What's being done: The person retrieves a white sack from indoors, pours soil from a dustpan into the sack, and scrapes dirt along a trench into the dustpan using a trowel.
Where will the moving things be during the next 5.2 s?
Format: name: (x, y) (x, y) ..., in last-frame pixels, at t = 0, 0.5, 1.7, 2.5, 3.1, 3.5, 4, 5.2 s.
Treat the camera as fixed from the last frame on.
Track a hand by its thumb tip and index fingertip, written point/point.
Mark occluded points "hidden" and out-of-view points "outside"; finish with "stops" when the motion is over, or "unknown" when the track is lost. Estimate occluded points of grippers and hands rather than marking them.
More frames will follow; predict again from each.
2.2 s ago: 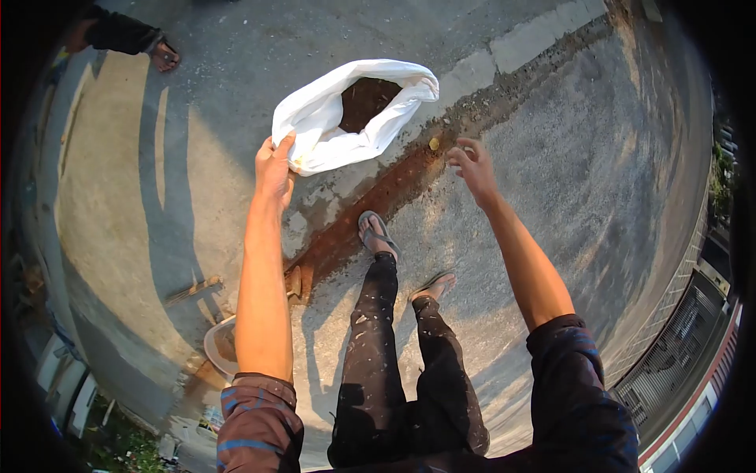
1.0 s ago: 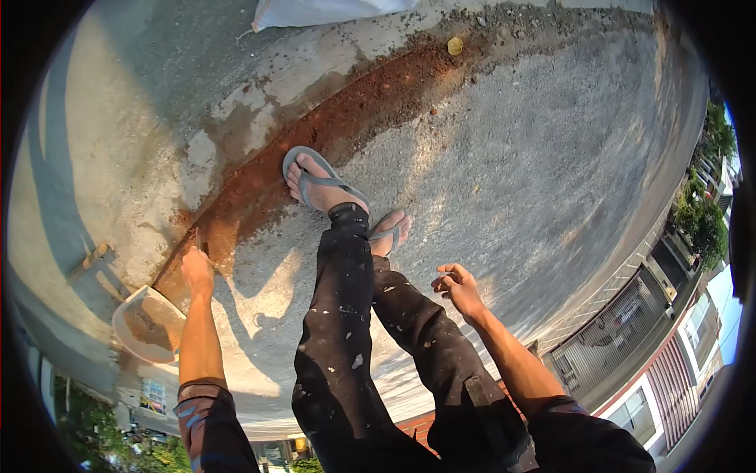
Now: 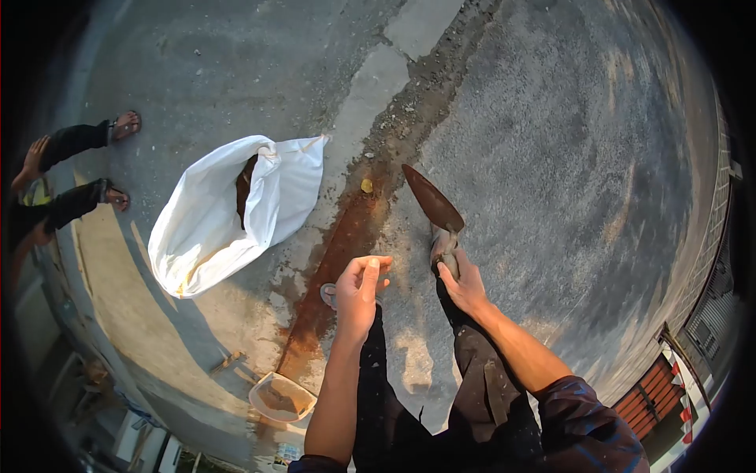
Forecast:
metal trowel with wooden handle: (442, 215) (477, 80) (449, 89) (481, 25) (464, 76) (448, 97) (437, 68) (393, 114)
left hand: (373, 258)/(385, 264) (371, 204)/(368, 196) (360, 141)/(341, 119) (366, 148)/(340, 118) unknown
right hand: (441, 263)/(450, 253) (469, 89)/(469, 96) (434, 110)/(444, 103) (468, 34)/(469, 36) (453, 94)/(455, 94) (456, 117)/(458, 118) (437, 76)/(435, 82) (401, 130)/(400, 137)

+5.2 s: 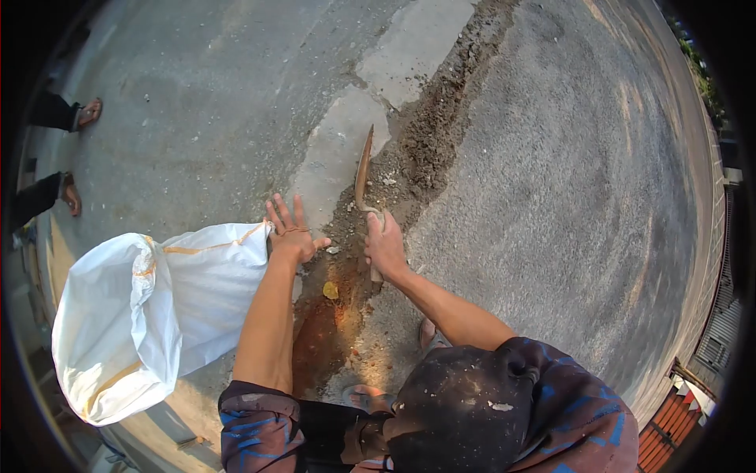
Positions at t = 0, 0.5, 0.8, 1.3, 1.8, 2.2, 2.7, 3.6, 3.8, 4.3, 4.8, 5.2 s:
metal trowel with wooden handle: (363, 192) (357, 200) (392, 191) (385, 187) (391, 179) (395, 171) (384, 178) (407, 169) (472, 108) (483, 74) (470, 132) (489, 70)
right hand: (374, 216)/(374, 225) (371, 217)/(369, 228) (397, 212)/(393, 223) (395, 198)/(391, 213) (398, 193)/(394, 208) (401, 185)/(397, 200) (390, 195)/(385, 214) (432, 192)/(428, 206) (475, 128)/(478, 135) (471, 95)/(475, 100) (464, 154)/(472, 153) (482, 90)/(485, 92)

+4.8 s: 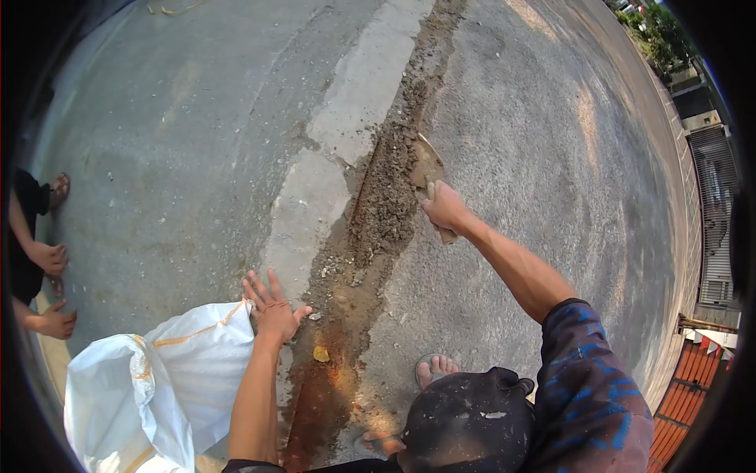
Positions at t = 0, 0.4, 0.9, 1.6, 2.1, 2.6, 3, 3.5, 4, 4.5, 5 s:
metal trowel with wooden handle: (428, 175) (437, 106) (421, 129) (443, 152) (423, 108) (419, 191) (432, 177) (413, 94) (415, 119) (403, 177) (402, 148)
right hand: (425, 199)/(433, 195) (432, 128)/(436, 129) (412, 156)/(421, 152) (450, 195)/(457, 188) (411, 134)/(421, 130) (413, 224)/(423, 215) (448, 228)/(454, 214) (432, 120)/(435, 114) (434, 155)/(438, 145) (439, 209)/(441, 197) (431, 183)/(434, 172)

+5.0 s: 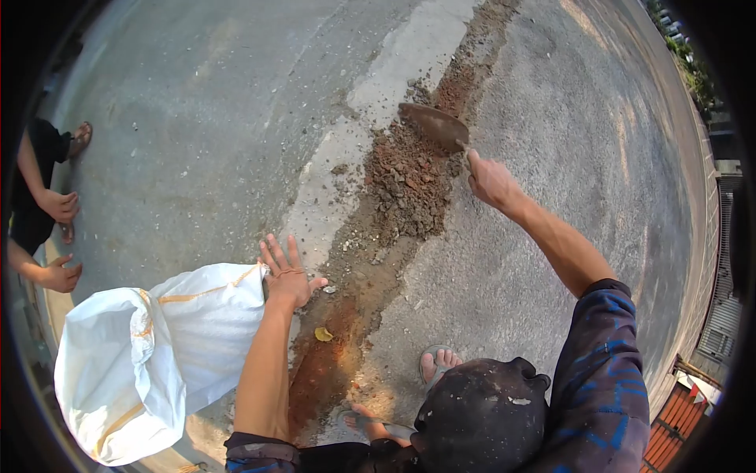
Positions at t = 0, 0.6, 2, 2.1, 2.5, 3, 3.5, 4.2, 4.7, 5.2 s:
metal trowel with wooden handle: (444, 131) (450, 104) (431, 210) (419, 240) (429, 225) (362, 236) (424, 169) (331, 331) (228, 457) outside
right hand: (469, 172)/(474, 161) (457, 142)/(465, 133) (435, 257)/(444, 246) (421, 290)/(429, 279) (443, 277)/(450, 264) (405, 266)/(406, 250) (433, 203)/(439, 188) (374, 342)/(366, 331) (237, 453)/(229, 449) outside

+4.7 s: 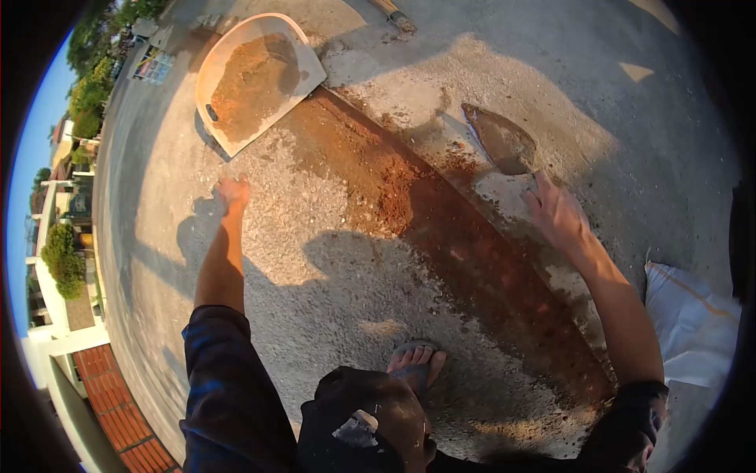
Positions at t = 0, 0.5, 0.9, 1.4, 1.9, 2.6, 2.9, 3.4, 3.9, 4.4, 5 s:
metal trowel with wooden handle: (512, 149) (349, 224) (430, 244) (479, 295) (488, 300) (575, 458) outside (570, 453) (586, 386) (594, 386) (584, 418)
cream plastic dustpan: (257, 83) (262, 78) (243, 112) (260, 282) (285, 288) (420, 276) (493, 289) (517, 313) (523, 365) (539, 362) (555, 384)
left hand: (243, 167)/(222, 168) (234, 129)/(239, 134) (204, 176)/(210, 169) (270, 337)/(275, 335) (224, 307)/(230, 303) (299, 317)/(299, 306) (351, 292)/(351, 276) (367, 331)/(365, 308) (354, 381)/(349, 371) (385, 381)/(384, 359) (425, 393)/(427, 363)
right hand: (539, 200)/(547, 183) (371, 253)/(375, 262) (442, 267)/(431, 277) (496, 315)/(490, 317) (498, 321)/(490, 324) outside outside (576, 469)/(576, 465) (593, 403)/(599, 403) (600, 404)/(606, 402) (569, 446)/(582, 437)

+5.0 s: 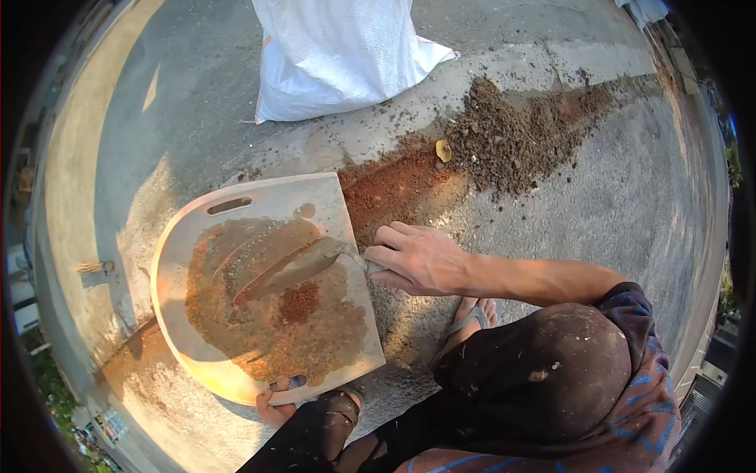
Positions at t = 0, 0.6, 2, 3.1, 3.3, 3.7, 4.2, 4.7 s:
metal trowel with wooden handle: (313, 263) (477, 221) (566, 119) (517, 150) (525, 155) (596, 130) (579, 117) (570, 133)
cream plastic dustpan: (269, 290) (303, 263) (363, 238) (428, 211) (423, 214) stops
left hand: (265, 388)/(258, 371) (262, 363)/(259, 342) (232, 294)/(210, 224) (329, 268)/(308, 203) (323, 271)/(300, 208) (320, 277)/(295, 219) stops
right hand: (381, 275)/(374, 253) (517, 233)/(523, 224) (573, 142)/(579, 144) (518, 176)/(525, 171) (522, 194)/(527, 185) (589, 154)/(591, 159) (562, 128)/(566, 134) (549, 142)/(553, 147)

